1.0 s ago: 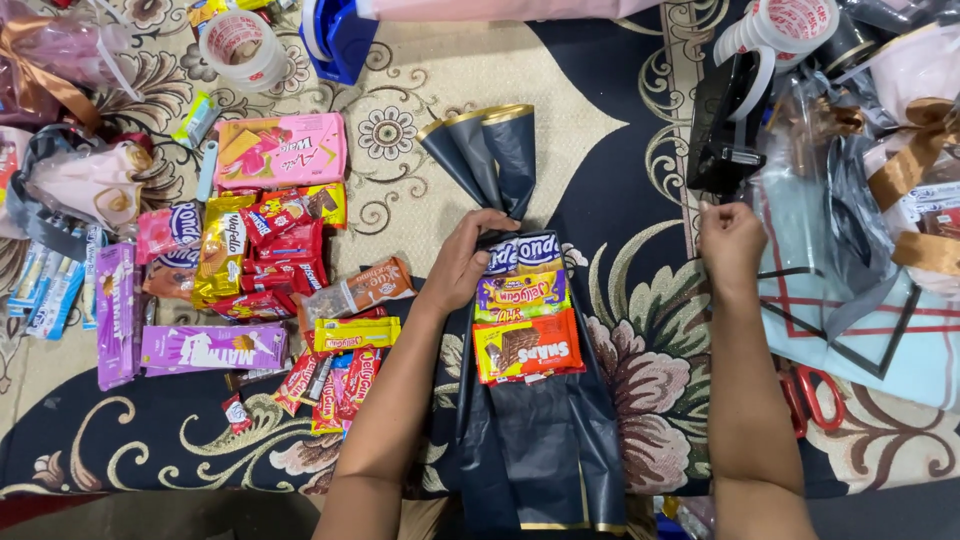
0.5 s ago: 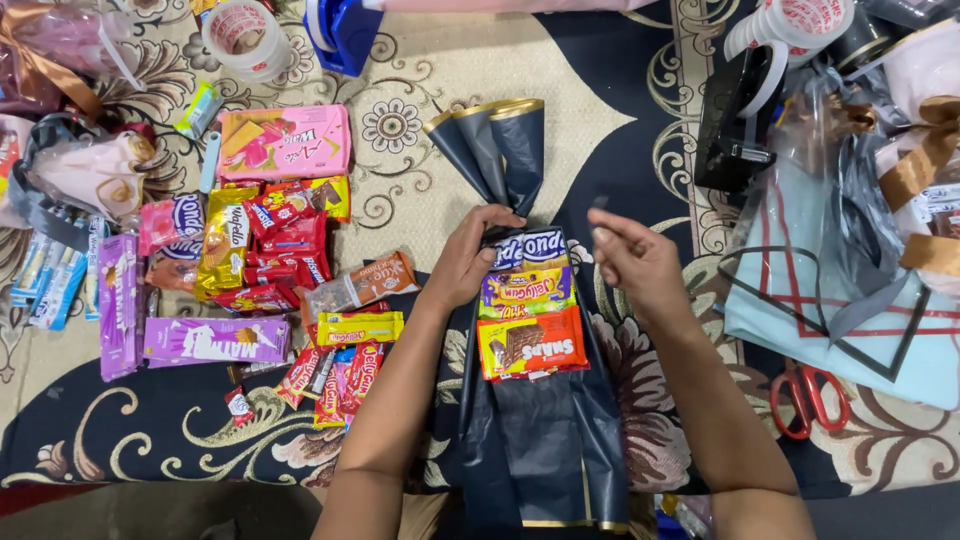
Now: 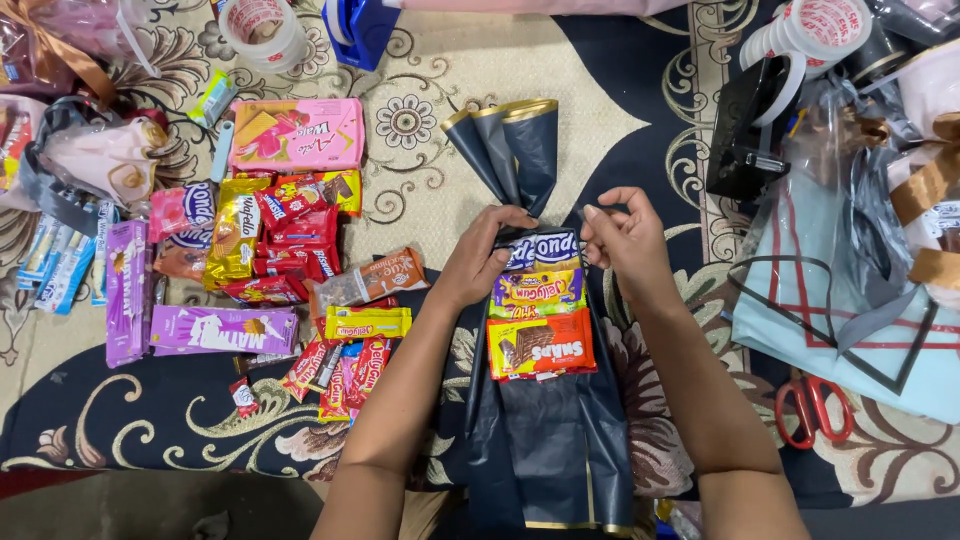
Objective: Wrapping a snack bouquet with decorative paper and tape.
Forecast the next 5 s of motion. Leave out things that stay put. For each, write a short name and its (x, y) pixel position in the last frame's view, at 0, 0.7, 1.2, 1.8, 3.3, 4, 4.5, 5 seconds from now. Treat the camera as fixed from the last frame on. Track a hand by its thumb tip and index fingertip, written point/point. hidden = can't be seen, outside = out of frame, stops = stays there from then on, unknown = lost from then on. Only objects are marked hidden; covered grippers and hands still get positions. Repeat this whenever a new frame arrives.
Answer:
clear tape strip: (609, 208) (547, 224) hidden hidden hidden hidden hidden hidden
left hand: (507, 258)/(526, 217) (509, 255)/(527, 217) (511, 253)/(530, 217) (511, 252)/(541, 223) (490, 233)/(513, 235) (499, 244)/(523, 239) stops
right hand: (592, 208)/(603, 200) (560, 238)/(552, 222) (558, 242)/(544, 232) (562, 235)/(551, 232) (554, 259)/(546, 229) (791, 165)/(784, 161) (777, 127)/(770, 141) (767, 196)/(759, 208)

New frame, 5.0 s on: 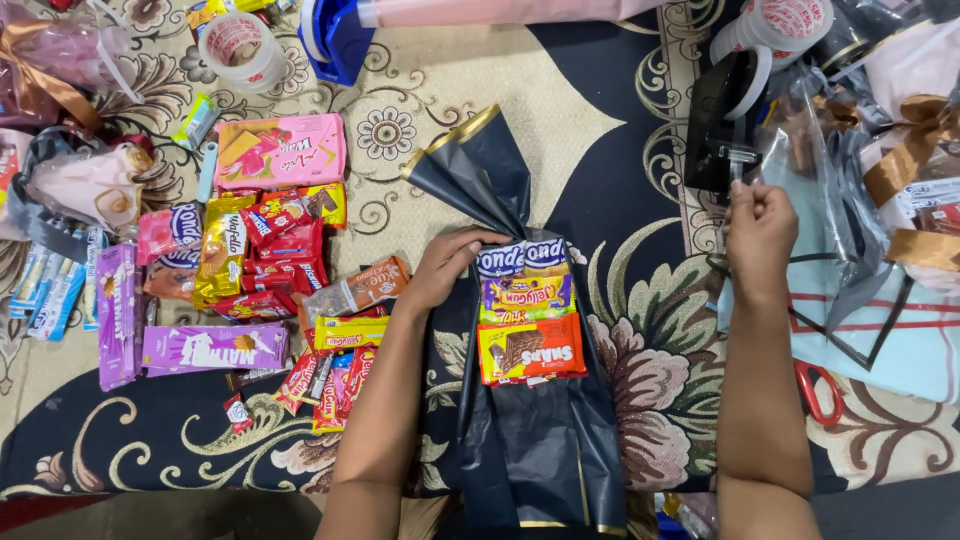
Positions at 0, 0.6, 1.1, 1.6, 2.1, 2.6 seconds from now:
clear tape strip: (737, 171) (717, 198) (543, 224) (510, 218) hidden hidden
left hand: (481, 242)/(506, 243) (476, 232)/(506, 238) (467, 226)/(506, 222) (463, 225)/(507, 219) (460, 219)/(501, 209) (467, 218)/(503, 233)
right hand: (741, 184)/(735, 197) (725, 199)/(723, 213) (557, 246)/(546, 218) (514, 220)/(517, 208) (516, 235)/(519, 225) (510, 235)/(523, 236)

